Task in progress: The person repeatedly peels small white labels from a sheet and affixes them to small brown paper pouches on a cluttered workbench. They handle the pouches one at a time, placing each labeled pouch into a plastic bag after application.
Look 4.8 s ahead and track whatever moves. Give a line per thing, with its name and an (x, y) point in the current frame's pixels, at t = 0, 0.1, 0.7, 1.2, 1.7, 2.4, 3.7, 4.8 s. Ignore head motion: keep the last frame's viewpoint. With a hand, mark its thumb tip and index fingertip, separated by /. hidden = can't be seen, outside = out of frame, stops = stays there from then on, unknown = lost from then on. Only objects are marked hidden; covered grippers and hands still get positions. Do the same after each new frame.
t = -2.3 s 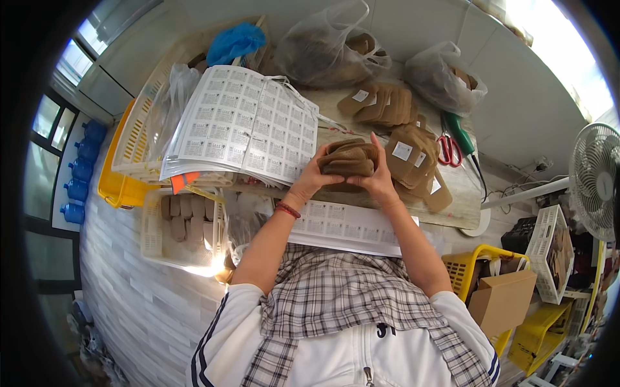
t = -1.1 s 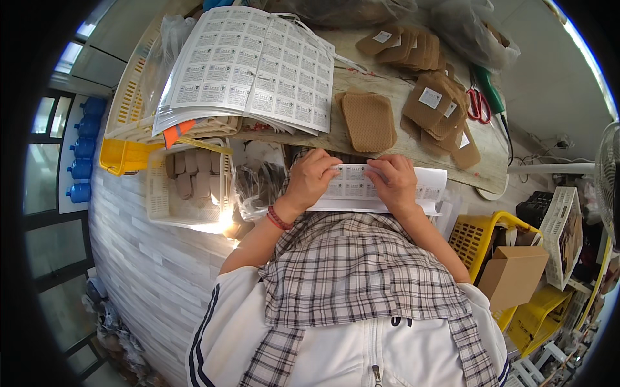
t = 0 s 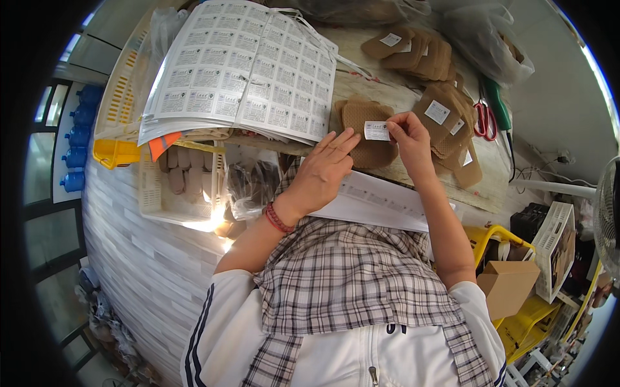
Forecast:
brown paper pouch: (368, 134) (368, 134) (368, 134) (368, 134) (368, 134) (368, 135) (446, 124) (446, 124)
small white label: (377, 131) (374, 131) (371, 131) (371, 132) (369, 133) (446, 124) stops
left hand: (347, 169)/(343, 169) (348, 168)/(344, 169) (348, 169)/(344, 168) (349, 171)/(344, 171) (348, 173)/(346, 171) (351, 172)/(345, 173) (346, 180)/(343, 176) (335, 177)/(334, 175)
right hand: (388, 122)/(389, 124) (384, 123)/(385, 124) (382, 126)/(384, 125) (382, 125)/(383, 124) (376, 129)/(383, 111) (388, 119)/(394, 116) (363, 183)/(365, 175) (394, 172)/(393, 172)

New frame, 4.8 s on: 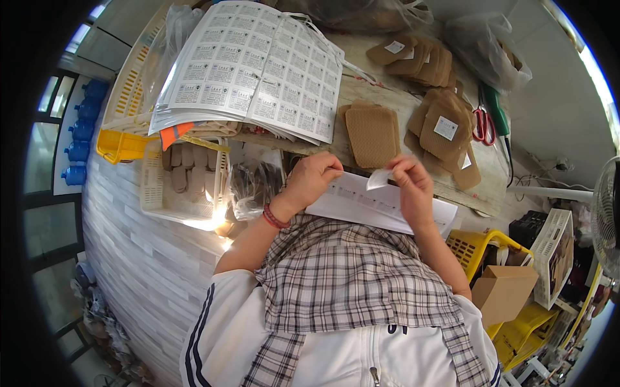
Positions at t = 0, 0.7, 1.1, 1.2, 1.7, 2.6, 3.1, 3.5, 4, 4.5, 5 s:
folded white label sheet: (376, 201) (385, 201) (385, 201) (385, 201) (385, 201) (385, 201) (385, 206) (384, 206) (383, 208) (386, 209) (384, 202)
brown paper pouch: (372, 136) (372, 136) (372, 136) (372, 136) (372, 136) (419, 113) (433, 125) stops
small white label: (379, 179) (375, 134) (374, 134) (373, 133) (372, 136) (420, 111) (433, 122) stops
small white label: hidden hidden hidden hidden hidden hidden hidden hidden hidden (332, 190) (384, 140)
left hand: (339, 176)/(337, 175) (357, 169)/(356, 166) (356, 169)/(356, 167) (357, 169)/(357, 166) (357, 170)/(358, 165) (355, 167)/(354, 165) (344, 180)/(348, 172) (332, 180)/(336, 174) (331, 180)/(335, 176) (335, 181)/(334, 183) (345, 171)/(343, 171)
right hand: (395, 172)/(395, 172) (385, 126)/(385, 126) (383, 126)/(385, 124) (383, 126)/(385, 124) (385, 128)/(388, 119) (438, 113)/(443, 110) (354, 180)/(354, 173) (353, 182)/(351, 177) (348, 186)/(350, 183) (345, 201)/(347, 198) (395, 130)/(396, 132)

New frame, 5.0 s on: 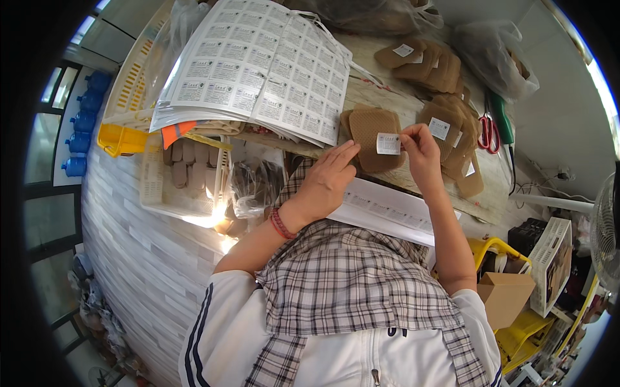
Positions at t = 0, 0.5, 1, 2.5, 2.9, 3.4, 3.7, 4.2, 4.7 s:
folded white label sheet: (383, 208) (383, 208) (383, 208) (383, 208) (383, 208) (383, 208) (383, 208) (380, 207) (353, 207)
brown paper pouch: (375, 140) (375, 140) (375, 140) (372, 140) (377, 137) (403, 125) (442, 124) (449, 124) (449, 124)
small white label: (388, 144) (378, 137) (377, 136) (376, 135) (379, 134) (411, 122) (446, 121) (452, 122) (452, 122)
left hand: (348, 175)/(347, 174) (352, 173)/(352, 172) (353, 172)/(353, 171) (354, 174)/(353, 173) (355, 170)/(351, 172) (355, 166)/(351, 165) (353, 166)/(350, 164) (321, 173)/(321, 171) (299, 176)/(297, 167)
right hand: (400, 135)/(401, 137) (388, 128)/(391, 128) (387, 127)/(391, 126) (387, 128)/(388, 120) (393, 127)/(396, 124) (429, 120)/(434, 118) (448, 123)/(466, 110) (445, 170)/(465, 150) (385, 215)/(389, 183)

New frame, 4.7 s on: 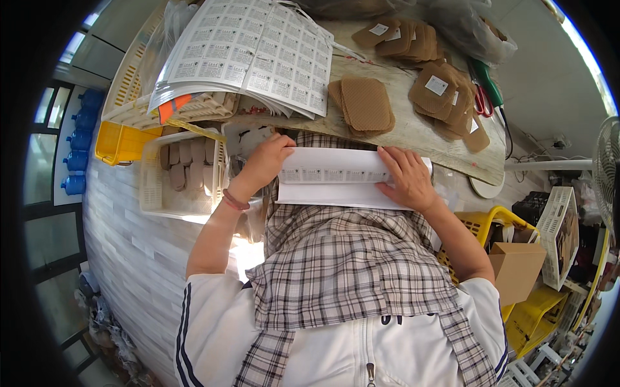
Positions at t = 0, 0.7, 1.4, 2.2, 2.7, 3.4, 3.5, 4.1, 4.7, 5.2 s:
folded white label sheet: (349, 177) (344, 183) (341, 183) (325, 183) (322, 179) (317, 173) (311, 164) stops
small white label: hidden hidden hidden hidden (385, 163) (405, 124) (382, 103) (371, 107) stops
left hand: (292, 152)/(290, 145) (330, 174)/(324, 165) (285, 168)/(279, 170) (348, 164)/(348, 158) (355, 156)/(354, 153) (354, 149)/(347, 149) (357, 143)/(353, 141) stops
right hand: (383, 183)/(382, 148) (382, 178)/(391, 163) (394, 178)/(408, 173) (386, 166)/(388, 164) (392, 159)/(391, 152) (413, 115)/(412, 114) (393, 99)/(392, 100) (376, 98)/(378, 100) (374, 99)/(376, 100) (373, 102)/(382, 83)

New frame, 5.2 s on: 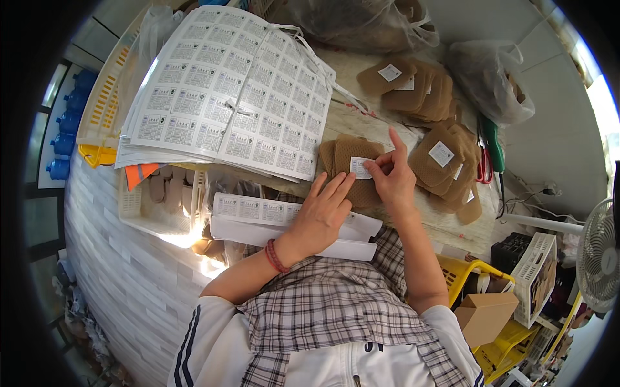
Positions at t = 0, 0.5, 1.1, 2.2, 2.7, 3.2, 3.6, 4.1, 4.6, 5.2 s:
brown paper pouch: (359, 171) (360, 172) (378, 163) (363, 224) (360, 216) (361, 218) (364, 215) (366, 212) (373, 210) (369, 207)
small white label: (361, 167) (363, 166) (382, 157) (365, 213) (369, 211) (367, 203) (367, 204) (367, 205) (375, 202) (369, 201)
left hand: (344, 211)/(340, 212) (347, 211)/(341, 211) (345, 212)/(340, 209) (351, 180)/(369, 179) (353, 175)/(370, 181) (351, 174)/(369, 180) (364, 196)/(376, 186) (367, 200)/(379, 182) (376, 213)/(380, 189) (365, 212)/(369, 192)
right hand: (369, 163)/(384, 140) (381, 152)/(386, 145) (383, 161)/(387, 167) (383, 215)/(386, 217) (386, 207)/(388, 206) (383, 200)/(387, 200) (383, 201)/(387, 199) (372, 202)/(410, 174) (402, 195)/(393, 194) (376, 207)/(383, 192)

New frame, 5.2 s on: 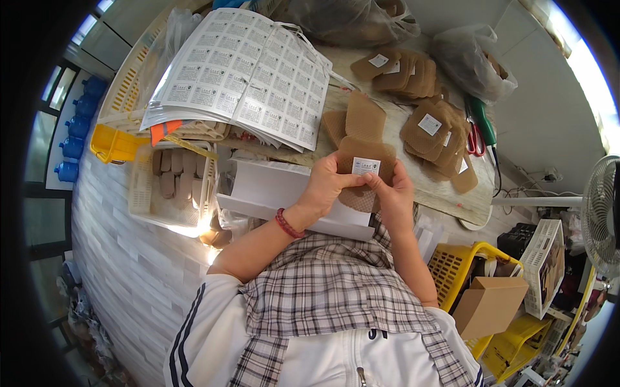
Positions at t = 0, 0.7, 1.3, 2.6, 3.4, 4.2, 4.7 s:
stack of brown pouches: (351, 123) (351, 123) (348, 136) (349, 144) (354, 145) stops
folded white label sheet: (293, 197) (301, 205) (306, 214) (309, 215) (301, 210) (301, 195) (301, 195)
brown paper pouch: (365, 171) (422, 134) stops
small white label: (365, 167) (422, 132) stops
small white label: hidden hidden hidden (352, 202) (349, 202) (360, 142) (358, 143)
left hand: (362, 175)/(364, 157) (317, 192)/(320, 180) (326, 199)/(334, 189) (338, 200)/(340, 192) (335, 195)/(338, 190) (340, 179)/(334, 180) (338, 180)/(335, 180)
right hand: (371, 168)/(377, 157) (358, 196)/(363, 184) (363, 144)/(370, 121) (363, 151)/(374, 130) (364, 201)/(365, 198) (370, 136)/(371, 137) (368, 137)/(370, 139)

